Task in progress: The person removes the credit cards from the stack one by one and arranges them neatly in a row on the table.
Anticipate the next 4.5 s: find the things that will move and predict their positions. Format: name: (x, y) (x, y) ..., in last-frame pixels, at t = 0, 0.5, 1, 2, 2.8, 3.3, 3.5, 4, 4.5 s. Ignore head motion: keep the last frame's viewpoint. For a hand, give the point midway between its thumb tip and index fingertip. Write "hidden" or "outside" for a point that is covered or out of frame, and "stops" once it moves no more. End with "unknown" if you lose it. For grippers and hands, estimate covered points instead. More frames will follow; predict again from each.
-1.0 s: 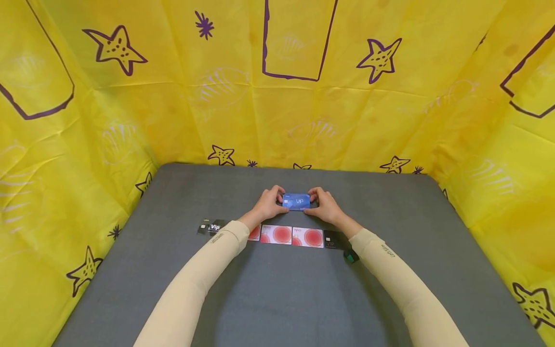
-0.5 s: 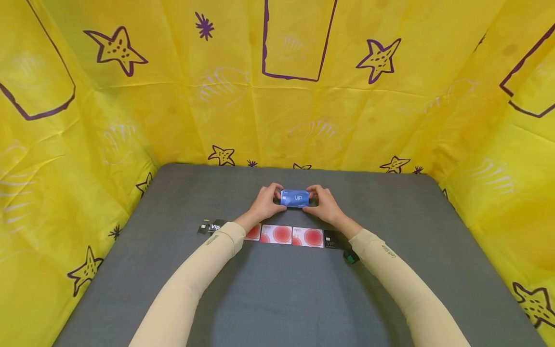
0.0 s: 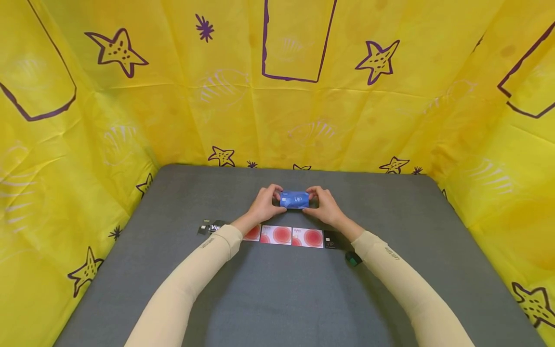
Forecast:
blue VIP card: (294, 200) (299, 205) (303, 212) (323, 229) (346, 235) (358, 239) (362, 240) (370, 241) (372, 241)
left hand: (281, 201) (285, 207) (290, 214) (309, 231) (333, 237) (345, 242) (348, 243) (357, 243) (360, 244)
right hand: (302, 202) (307, 208) (313, 216) (332, 233) (356, 239) (368, 243) (373, 244) (380, 245) (383, 244)

